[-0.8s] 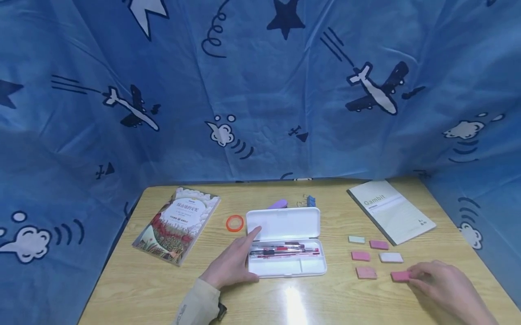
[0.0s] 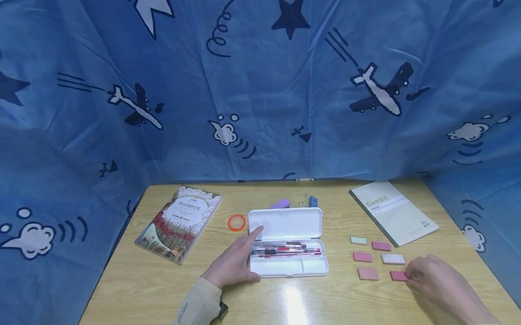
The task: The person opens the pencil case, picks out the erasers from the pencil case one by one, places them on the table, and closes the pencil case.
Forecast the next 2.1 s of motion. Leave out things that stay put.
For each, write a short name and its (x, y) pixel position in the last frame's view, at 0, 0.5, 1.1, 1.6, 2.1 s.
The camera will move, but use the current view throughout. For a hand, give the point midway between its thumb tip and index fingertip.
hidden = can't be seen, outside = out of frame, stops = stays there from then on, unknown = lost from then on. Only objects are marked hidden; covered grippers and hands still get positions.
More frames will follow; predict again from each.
white plastic pencil case: (287, 246) (287, 246) (287, 244) (287, 249) (288, 257)
left hand: (262, 247) (262, 247) (262, 246) (262, 250) (247, 232)
right hand: (398, 273) (362, 242) (317, 214) (318, 219) (322, 243)

